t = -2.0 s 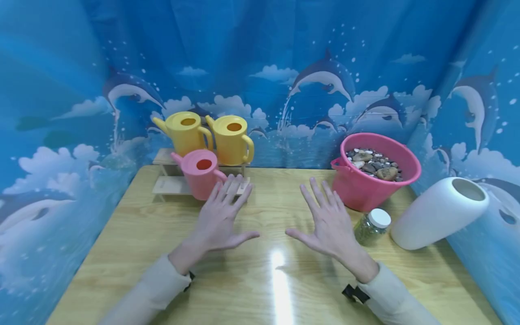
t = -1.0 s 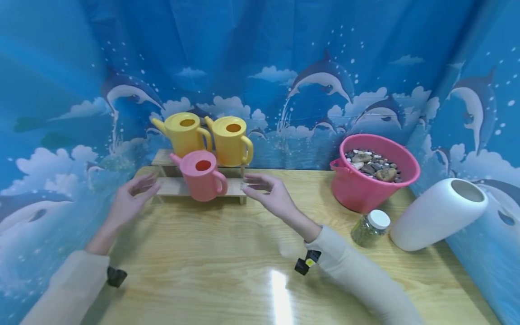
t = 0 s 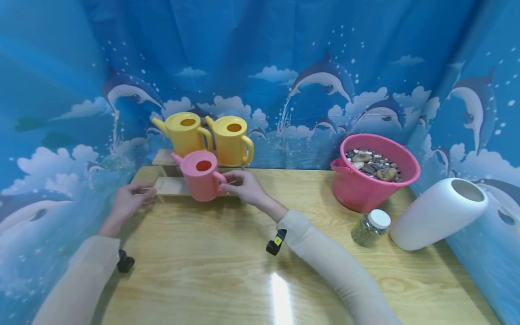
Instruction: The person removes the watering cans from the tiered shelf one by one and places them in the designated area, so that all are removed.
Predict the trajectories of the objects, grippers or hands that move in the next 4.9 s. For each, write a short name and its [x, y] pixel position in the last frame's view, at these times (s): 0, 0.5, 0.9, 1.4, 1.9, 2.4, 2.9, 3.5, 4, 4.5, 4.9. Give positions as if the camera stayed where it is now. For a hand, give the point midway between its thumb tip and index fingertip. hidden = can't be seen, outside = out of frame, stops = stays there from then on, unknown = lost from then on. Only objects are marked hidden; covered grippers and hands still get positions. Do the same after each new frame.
pink watering can: [202, 175] [207, 185] [233, 196] [271, 203] [273, 182] [267, 176] [263, 175] [256, 176] stops
yellow watering can: [232, 142] [232, 142] [232, 142] [232, 142] [232, 142] [232, 142] [232, 142] [232, 142] [230, 140] [239, 139] [270, 133]
right hand: [219, 182] [226, 193] [253, 209] [287, 218] [283, 196] [272, 188] [269, 185] [255, 154] [245, 148] [256, 148] [286, 145]

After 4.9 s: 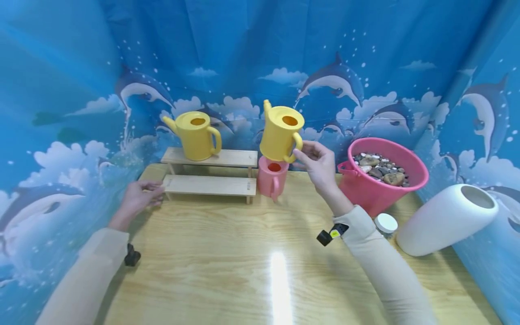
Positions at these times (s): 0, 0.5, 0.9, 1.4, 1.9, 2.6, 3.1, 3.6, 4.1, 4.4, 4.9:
yellow watering can: [281, 134] [310, 153] [307, 172] stops
yellow watering can: [197, 136] [197, 136] [197, 136] [197, 136] [197, 136] [197, 136] [197, 136] [196, 137] [201, 139] [211, 146] [242, 153]
right hand: [295, 146] [319, 166] [316, 183] [318, 187] [321, 180] [273, 149] [231, 143] [217, 136] [213, 146] [225, 153] [261, 163]

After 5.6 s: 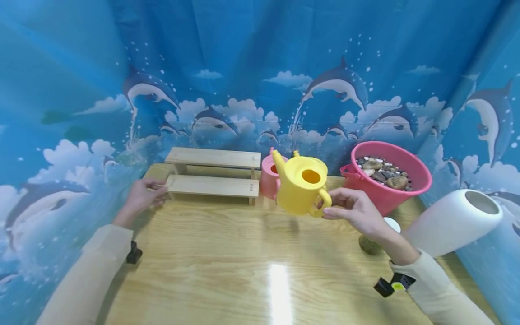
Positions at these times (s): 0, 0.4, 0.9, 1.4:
yellow watering can: [301, 186] [311, 211] [309, 218] [305, 217]
right hand: [321, 206] [332, 231] [323, 241] [313, 243]

